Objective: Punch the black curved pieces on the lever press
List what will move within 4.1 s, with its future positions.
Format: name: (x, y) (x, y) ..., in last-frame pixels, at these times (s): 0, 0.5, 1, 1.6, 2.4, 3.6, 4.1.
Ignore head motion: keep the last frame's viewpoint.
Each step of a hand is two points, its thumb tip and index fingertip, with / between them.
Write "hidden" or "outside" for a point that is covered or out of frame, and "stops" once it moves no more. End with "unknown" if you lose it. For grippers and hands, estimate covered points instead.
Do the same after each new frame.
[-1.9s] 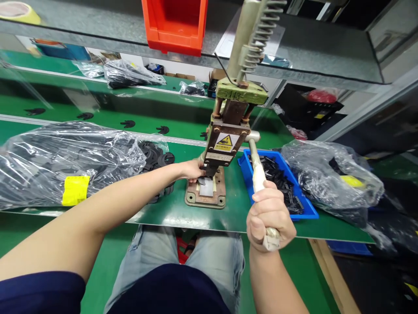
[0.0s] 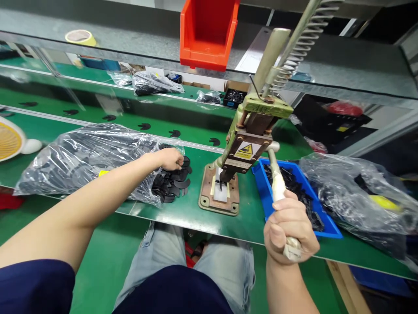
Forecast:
tape-wrapped press lever: (280, 194) (281, 193) (281, 194) (280, 194) (321, 188) (360, 154) (360, 154)
black curved piece: (221, 182) (221, 182) (221, 182) (221, 182) (221, 182) (214, 209) (219, 211)
black curved piece: hidden (180, 161) (201, 174) (214, 177) (213, 183) (207, 213) (211, 218)
small black plastic clip: (224, 178) (224, 178) (224, 178) (224, 178) (223, 182) (220, 213) (221, 219)
left hand: (180, 168)/(181, 165) (175, 165)/(181, 163) (204, 178)/(207, 172) (217, 180)/(212, 178) (219, 182)/(211, 179) (213, 203)/(205, 200) (218, 209)/(202, 211)
right hand: (272, 222)/(274, 233) (272, 223)/(275, 232) (272, 223)/(275, 233) (272, 223)/(275, 233) (320, 199)/(340, 185) (216, 214)/(213, 211) (217, 220)/(215, 217)

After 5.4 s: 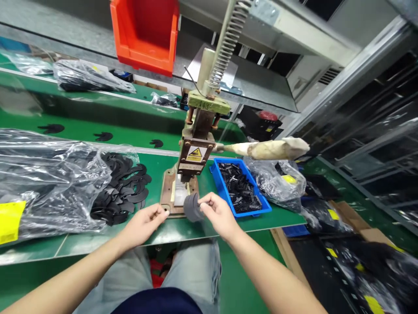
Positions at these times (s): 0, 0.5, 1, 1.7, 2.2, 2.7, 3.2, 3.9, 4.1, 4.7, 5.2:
tape-wrapped press lever: (258, 150) (258, 150) (258, 150) (258, 150) (258, 150) (258, 150) (258, 150) (257, 152) (258, 154) (224, 186) (224, 184)
small black plastic clip: hidden hidden hidden (243, 186) (186, 230) (181, 237) (179, 238) (179, 183) (180, 183) stops
left hand: (169, 213)/(162, 223) (164, 226)/(159, 232) (163, 227)/(157, 232) (164, 227)/(157, 233) (181, 235)/(186, 220) (178, 242)/(184, 234) (177, 244)/(182, 236) (172, 187)/(176, 185) (173, 187)/(179, 186) (159, 174)/(162, 172) (127, 175)/(137, 166)
right hand: (200, 203)/(198, 203) (232, 133)/(236, 132) (233, 183)/(235, 179) (240, 186)/(242, 189) (195, 230)/(196, 240) (190, 234)/(191, 246) (188, 235)/(189, 247) (303, 157)/(264, 133) (261, 156)/(253, 151) (216, 211)/(220, 218) (216, 209)/(220, 218)

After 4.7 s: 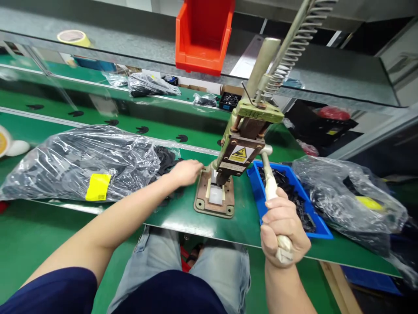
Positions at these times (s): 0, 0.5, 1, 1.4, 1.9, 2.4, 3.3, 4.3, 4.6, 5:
black curved piece: hidden hidden (181, 165) (181, 168) (205, 180) (212, 187) (216, 186) stops
black curved piece: hidden hidden hidden hidden hidden hidden (188, 177) (197, 168) (208, 179) (209, 183)
left hand: (198, 172)/(200, 170) (170, 168)/(178, 161) (175, 171)/(180, 163) (178, 173)/(179, 168) (210, 174)/(203, 176) (221, 184)/(217, 182) (200, 158)/(199, 162) (202, 164)/(198, 168) (214, 184)/(206, 185) (214, 181)/(206, 182)

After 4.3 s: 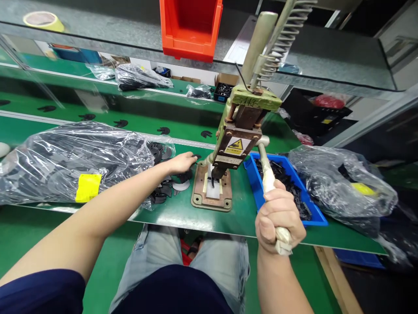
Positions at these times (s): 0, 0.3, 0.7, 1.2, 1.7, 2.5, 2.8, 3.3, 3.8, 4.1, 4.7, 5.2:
tape-wrapped press lever: (270, 188) (270, 188) (271, 187) (269, 186) (345, 136) (349, 146) stops
small black plastic clip: (216, 177) (216, 177) (216, 177) (216, 177) (214, 180) (220, 209) (218, 209) (222, 216) (240, 197) hidden hidden hidden
black curved piece: (212, 181) (212, 181) (212, 181) (212, 181) (211, 181) (213, 208) (211, 208) (214, 214) (233, 199) hidden hidden hidden
black curved piece: (193, 163) (205, 174) (205, 178) (206, 175) (204, 180) (204, 204) (204, 210) (209, 216) (229, 201) hidden hidden hidden
left hand: (197, 159)/(194, 163) (211, 179)/(202, 180) (211, 175)/(202, 177) (210, 178)/(203, 176) (211, 177)/(201, 177) (215, 205)/(202, 204) (210, 199)/(201, 198) (217, 205)/(209, 202) (203, 211)/(195, 217) (201, 223)/(193, 227) stops
right hand: (262, 215)/(264, 223) (261, 215)/(264, 223) (263, 216)/(265, 224) (263, 215)/(264, 224) (320, 160)/(356, 127) (211, 208)/(210, 206) (214, 212)/(212, 210) (216, 217)/(215, 213) (243, 192)/(243, 196) (278, 140)/(282, 142) (271, 192)/(275, 188) (269, 202)/(271, 197)

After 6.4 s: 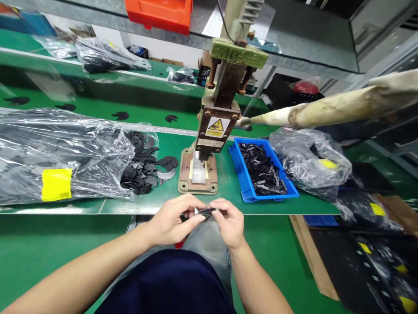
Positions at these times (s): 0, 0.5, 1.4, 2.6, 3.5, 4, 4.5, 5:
tape-wrapped press lever: (320, 112) (320, 112) (292, 142) (252, 167) stops
small black plastic clip: (205, 211) (203, 215) (201, 165) stops
black curved piece: (168, 163) (168, 163) (168, 163) (172, 162) (185, 151) (194, 169) (195, 166) (198, 165)
left hand: (200, 219)/(204, 210) (206, 216)/(201, 214) (199, 167)/(200, 168) (171, 162)/(174, 158) (186, 153)/(182, 156) (199, 164)/(190, 168) (204, 163)/(199, 162) (190, 138)/(187, 149)
right hand: (213, 211)/(210, 206) (207, 217)/(201, 212) (295, 140)/(285, 153) (242, 193)/(243, 199) (243, 192)/(244, 198) stops

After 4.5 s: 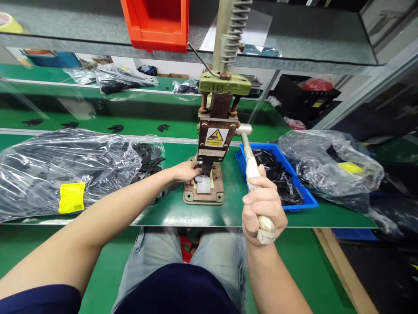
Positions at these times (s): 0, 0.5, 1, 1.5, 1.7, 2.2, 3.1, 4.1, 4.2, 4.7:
tape-wrapped press lever: (254, 178) (254, 176) (254, 177) (253, 177) (252, 177) (251, 177) (250, 175) (319, 115) stops
small black plastic clip: (205, 171) (205, 171) (205, 171) (205, 171) (205, 171) (205, 171) (205, 171) (212, 201) (212, 203) (209, 203)
black curved piece: (199, 175) (202, 175) (202, 175) (202, 175) (202, 175) (202, 175) (202, 175) (206, 203) (206, 204) (201, 202)
black curved piece: hidden (173, 174) (173, 172) (174, 170) (180, 166) (189, 169) (191, 173) (180, 205) (181, 206) (182, 209)
left hand: (208, 172)/(203, 171) (192, 148)/(190, 159) (174, 174)/(175, 167) (175, 169)/(178, 168) (179, 170)/(184, 165) (196, 168)/(190, 169) (200, 171)/(194, 172) (196, 199)/(187, 202) (197, 201)/(189, 204) (193, 195)/(185, 193)
right hand: (246, 207)/(247, 213) (246, 210)/(246, 212) (245, 205)/(247, 210) (245, 204)/(247, 210) (244, 205)/(246, 210) (245, 202)/(247, 209) (244, 201)/(249, 210) (195, 204)/(198, 200) (196, 205)/(198, 203) (200, 208)/(197, 205)

